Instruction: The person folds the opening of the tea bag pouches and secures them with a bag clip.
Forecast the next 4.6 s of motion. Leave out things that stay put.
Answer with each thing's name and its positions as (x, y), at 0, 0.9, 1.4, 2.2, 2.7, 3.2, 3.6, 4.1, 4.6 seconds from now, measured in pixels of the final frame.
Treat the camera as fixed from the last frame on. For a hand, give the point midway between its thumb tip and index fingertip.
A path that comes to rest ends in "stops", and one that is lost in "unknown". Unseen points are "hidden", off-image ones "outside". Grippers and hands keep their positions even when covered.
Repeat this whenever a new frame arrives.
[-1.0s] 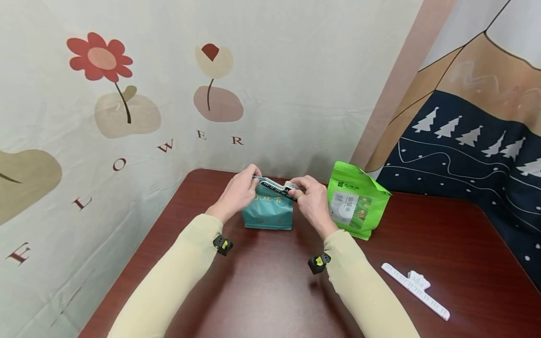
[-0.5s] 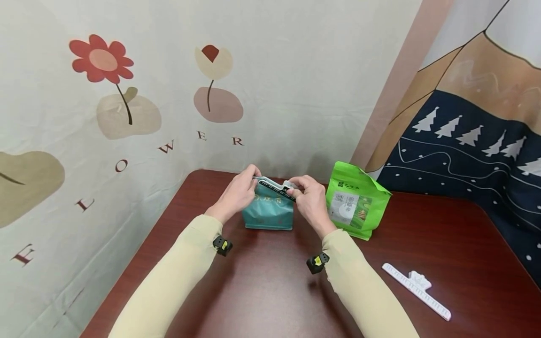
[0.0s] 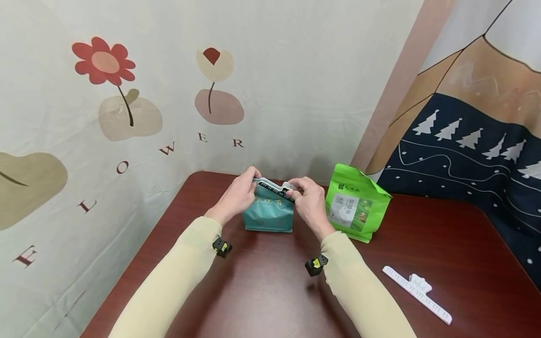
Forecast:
white and black bag clip: (276, 189) (275, 188) (274, 186) (273, 189) (275, 190) (280, 191) (286, 194) (297, 191) (297, 191)
left hand: (251, 181) (250, 184) (250, 184) (249, 185) (252, 186) (254, 184) (258, 185) (267, 188) (280, 190)
right hand: (279, 188) (278, 187) (276, 186) (276, 188) (279, 188) (287, 193) (297, 196) (306, 200) (315, 205)

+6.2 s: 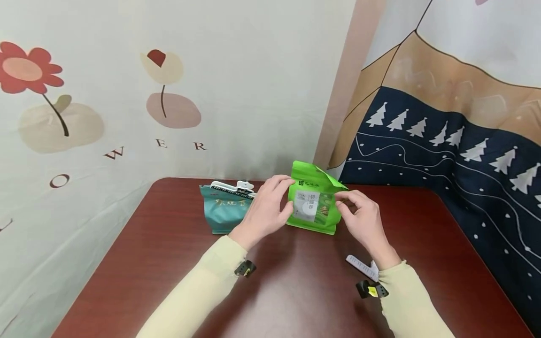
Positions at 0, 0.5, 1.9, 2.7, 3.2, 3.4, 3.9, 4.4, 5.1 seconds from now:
left hand: (286, 192) (295, 189) (310, 179) (313, 176) (318, 176) stops
right hand: (331, 199) (340, 194) (337, 191) (335, 191) (335, 193) (334, 194) (334, 190) (330, 188) (330, 187)

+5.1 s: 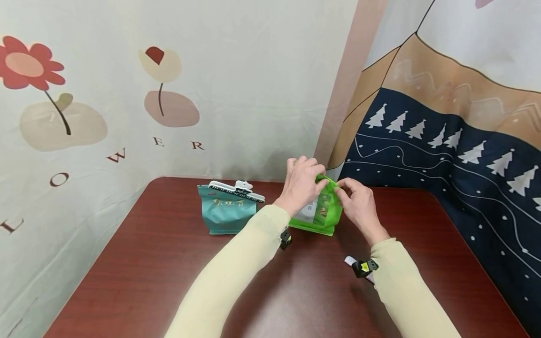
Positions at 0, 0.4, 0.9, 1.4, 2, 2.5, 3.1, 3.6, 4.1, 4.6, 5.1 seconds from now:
lavender bag clip: (355, 264) (355, 264) (355, 264) (355, 264) (355, 264) (355, 264) (355, 264) (355, 264) (355, 264) (367, 273) (364, 271)
right hand: (329, 188) (329, 187) (331, 189) (334, 191) (342, 197) (346, 206) (352, 223) (357, 240) (363, 258) (370, 269) (371, 271)

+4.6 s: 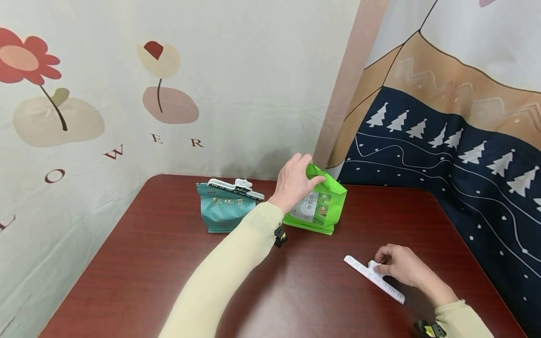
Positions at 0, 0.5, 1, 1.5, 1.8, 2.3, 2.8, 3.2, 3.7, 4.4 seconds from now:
lavender bag clip: (374, 276) (373, 275) (374, 268) (373, 259) (372, 252) (371, 245) (372, 241) (371, 234) (372, 227) (372, 216)
right hand: (369, 268) (370, 271) (371, 266) (370, 253) (368, 245) (368, 241) (370, 236) (369, 228) (371, 221) (371, 210)

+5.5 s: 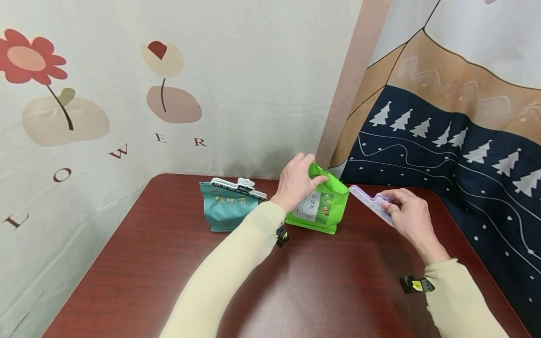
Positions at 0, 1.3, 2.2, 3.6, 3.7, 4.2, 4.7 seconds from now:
lavender bag clip: (375, 205) (369, 199) (365, 195) (354, 193) (353, 192) (351, 191) (348, 189)
right hand: (376, 199) (370, 191) (365, 190) (355, 187) (355, 187) (353, 186) (351, 184)

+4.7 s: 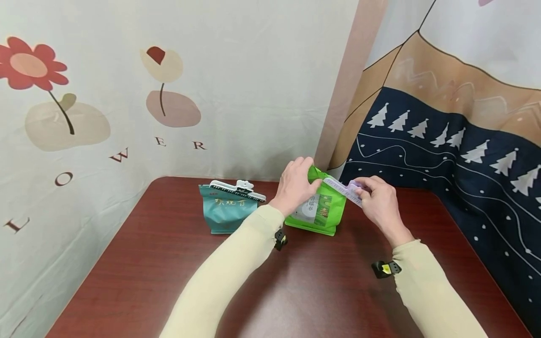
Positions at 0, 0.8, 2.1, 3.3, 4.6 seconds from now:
lavender bag clip: (347, 191) (342, 187) (337, 184) (335, 183) (332, 180)
left hand: (310, 176) (309, 171) (310, 175) (304, 170) (301, 169)
right hand: (350, 186) (345, 183) (340, 180) (338, 179) (335, 175)

